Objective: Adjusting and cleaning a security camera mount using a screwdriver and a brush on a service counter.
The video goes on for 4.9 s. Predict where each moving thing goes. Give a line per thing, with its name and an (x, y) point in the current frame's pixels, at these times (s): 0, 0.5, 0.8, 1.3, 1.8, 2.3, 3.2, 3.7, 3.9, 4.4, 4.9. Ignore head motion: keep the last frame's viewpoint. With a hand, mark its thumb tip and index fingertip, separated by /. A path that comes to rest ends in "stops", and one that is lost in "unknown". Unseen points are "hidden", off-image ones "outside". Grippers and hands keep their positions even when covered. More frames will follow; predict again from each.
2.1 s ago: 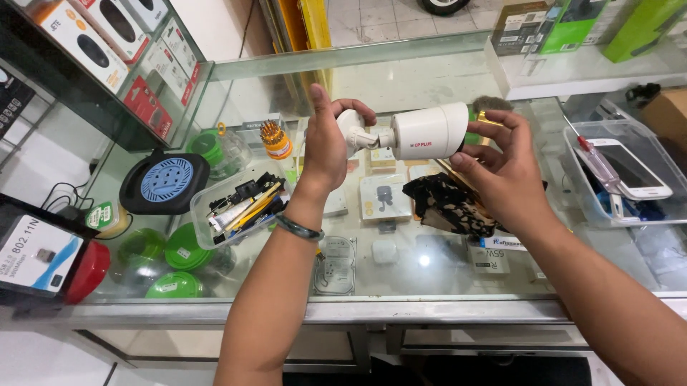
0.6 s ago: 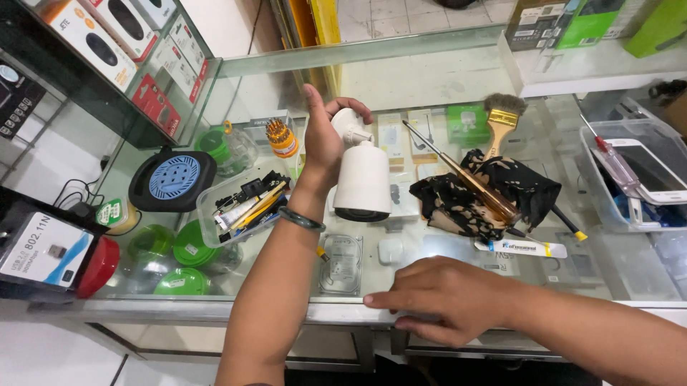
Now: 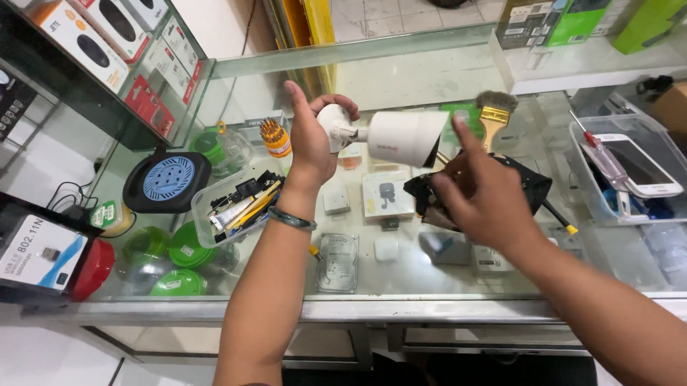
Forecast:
white bullet security camera: (393, 137) (394, 148) (382, 159) (415, 142) (386, 155) (441, 151) (421, 145) (368, 159) (380, 156) (413, 120) (391, 127)
left hand: (285, 83)/(351, 104) (299, 83)/(356, 109) (300, 84)/(352, 109) (308, 87)/(360, 113) (305, 87)/(352, 119) (350, 93)/(401, 120) (328, 89)/(366, 121) (303, 84)/(352, 113) (302, 84)/(357, 114) (308, 86)/(365, 120) (305, 90)/(357, 113)
right hand: (438, 182)/(454, 121) (475, 172)/(453, 141) (427, 247)/(411, 215) (505, 122)/(480, 106) (385, 332)/(355, 306) (478, 135)/(496, 83) (493, 157)/(469, 116) (381, 269)/(363, 244) (393, 217)/(371, 212) (432, 178)/(478, 109) (408, 201)/(413, 162)

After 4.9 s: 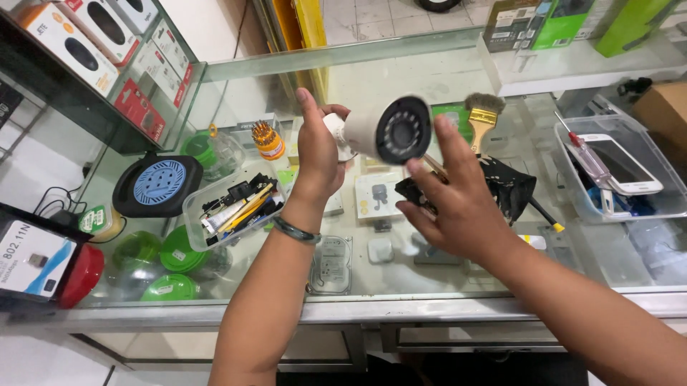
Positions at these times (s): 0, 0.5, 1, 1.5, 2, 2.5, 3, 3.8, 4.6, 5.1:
white bullet security camera: (378, 131) (422, 141) (441, 129) (417, 144) (386, 166) (353, 139) (341, 136) (334, 136) (337, 137) (334, 143)
long amber-handled screwdriver: (436, 166) (436, 166) (436, 166) (436, 166) (429, 175) (436, 174) (429, 113) (420, 139) (421, 138) (421, 148)
left hand: (293, 95)/(344, 118) (321, 94)/(369, 123) (390, 157)/(379, 98) (369, 127)/(364, 142) (377, 124)/(356, 108) (349, 113)/(325, 96) (328, 109)/(319, 104) (327, 111)/(295, 77) (329, 112)/(289, 75) (340, 124)/(309, 80)
right hand: (396, 203)/(399, 165) (442, 164)/(477, 125) (473, 127)/(481, 101) (465, 133)/(473, 119) (424, 201)/(435, 163) (455, 203)/(460, 188) (484, 139)/(485, 120) (467, 156)/(468, 136) (464, 156)/(468, 136) (473, 164)/(483, 151)

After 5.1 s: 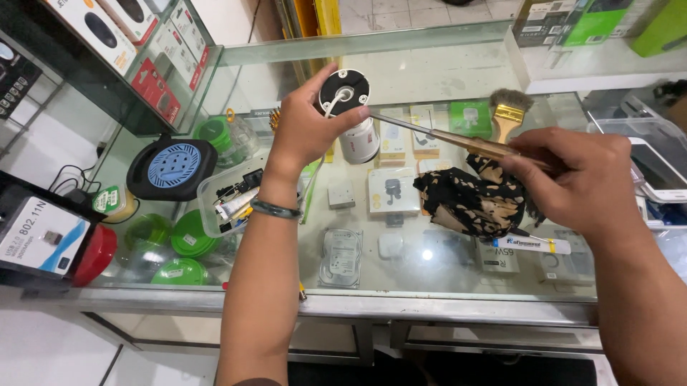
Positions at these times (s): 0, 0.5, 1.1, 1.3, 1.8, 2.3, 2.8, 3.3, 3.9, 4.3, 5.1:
white bullet security camera: (357, 132) (347, 134) (347, 134) (347, 134) (347, 133) (362, 134) (360, 139) (348, 147) stops
long amber-handled screwdriver: (459, 140) (449, 151) (446, 153) (447, 152) (444, 149) (443, 155) (466, 145) (460, 144) (457, 156) (450, 150) (451, 155)
left hand: (366, 112)/(335, 64) (367, 103)/(333, 65) (367, 99)/(332, 68) (368, 99)/(329, 66) (362, 94)/(322, 63) (353, 81)/(345, 70) (357, 112)/(352, 84) (353, 109)/(348, 74) (363, 114)/(365, 101) (354, 107)/(352, 107) (363, 112)/(360, 96)
right hand: (504, 162)/(515, 148) (476, 180)/(488, 158) (469, 185)/(482, 164) (473, 178)/(486, 160) (471, 174)/(479, 161) (463, 184)/(474, 171) (486, 173)/(494, 152) (487, 168)/(496, 150) (490, 188)/(492, 176) (483, 175)/(491, 160) (482, 186)/(489, 169)

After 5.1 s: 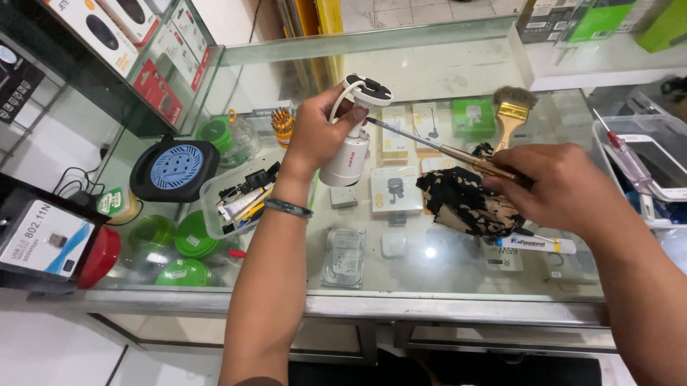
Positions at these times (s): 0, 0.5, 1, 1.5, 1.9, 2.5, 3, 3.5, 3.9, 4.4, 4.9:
white bullet security camera: (348, 148) (353, 144) (377, 136) (460, 139) (470, 142) (481, 156) (486, 133) (503, 125) (479, 150) (477, 146) (544, 107)
long amber-handled screwdriver: (456, 154) (460, 157) (469, 169) (484, 181) stops
left hand: (366, 111)/(363, 95) (361, 104)/(363, 90) (365, 89)/(348, 55) (372, 86)/(394, 88) (409, 108)/(412, 95) (424, 123)/(429, 106) (413, 112)/(417, 93) (429, 116)/(433, 110) (423, 111)/(428, 128) (403, 111)/(415, 104) (443, 176)/(429, 101)
right hand: (487, 185)/(494, 168) (489, 180)/(476, 184) (482, 179)/(492, 176) (459, 182)/(485, 120) (470, 172)/(504, 123) (503, 170)/(512, 137) (518, 169)/(604, 99) (510, 160)/(552, 104) (479, 191)/(522, 105) (514, 132)/(495, 123) (597, 97)/(568, 96)

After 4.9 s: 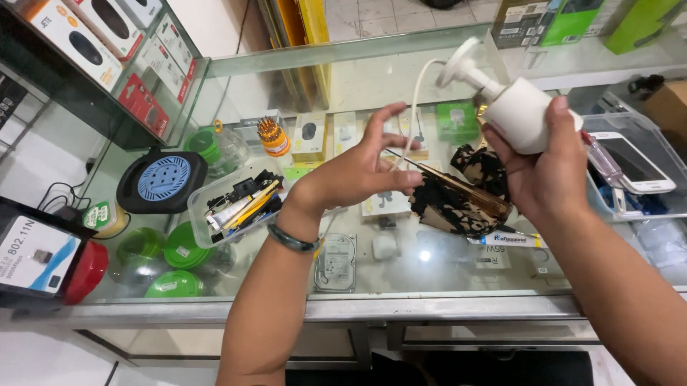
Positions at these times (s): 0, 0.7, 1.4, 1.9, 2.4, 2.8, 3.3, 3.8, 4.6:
white bullet security camera: (515, 109) (481, 130) (467, 148) (456, 153) (455, 150) (430, 149) (388, 166) (426, 95) (424, 113)
left hand: (419, 178)/(405, 107) (377, 140)/(382, 140) (407, 141)/(402, 102) (392, 130)/(394, 142) (388, 128)/(391, 137) (376, 119)/(383, 121) (355, 121)/(370, 122) (368, 116)/(360, 115) (366, 126)/(363, 118)
right hand: (562, 99)/(538, 98) (526, 105)/(485, 112) (473, 169)/(507, 124) (474, 157)/(490, 126) (475, 157)/(487, 122) (461, 199)/(503, 106) (440, 184)/(458, 137) (437, 102)/(397, 87) (443, 116)/(417, 116)

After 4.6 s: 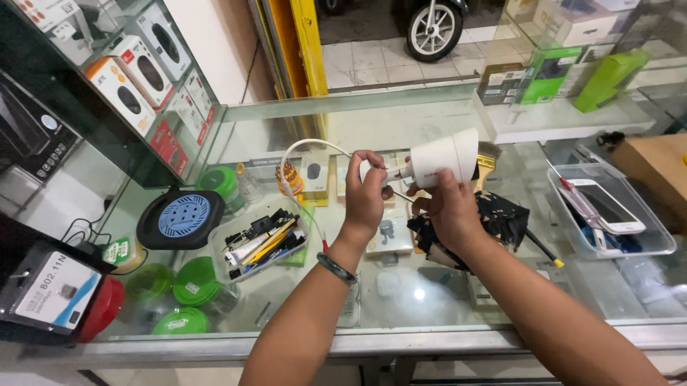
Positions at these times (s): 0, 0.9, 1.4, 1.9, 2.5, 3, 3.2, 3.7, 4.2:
white bullet security camera: (432, 162) (432, 178) (419, 196) (426, 190) (415, 189) (410, 190) (414, 187) (394, 201) (400, 191)
left hand: (381, 172)/(378, 165) (378, 156)/(387, 152) (374, 153)/(391, 158) (380, 152)/(395, 159) (370, 150)/(387, 153) (349, 151)/(377, 147) (358, 151)/(383, 144) (343, 143)/(366, 160) (363, 151)/(369, 163)
right hand: (448, 165)/(424, 164) (431, 184)/(433, 168) (400, 225)/(414, 172) (404, 219)/(434, 164) (399, 218)/(430, 161) (395, 225)/(435, 162) (394, 216)/(438, 164) (385, 253)/(418, 176) (401, 225)/(440, 169)

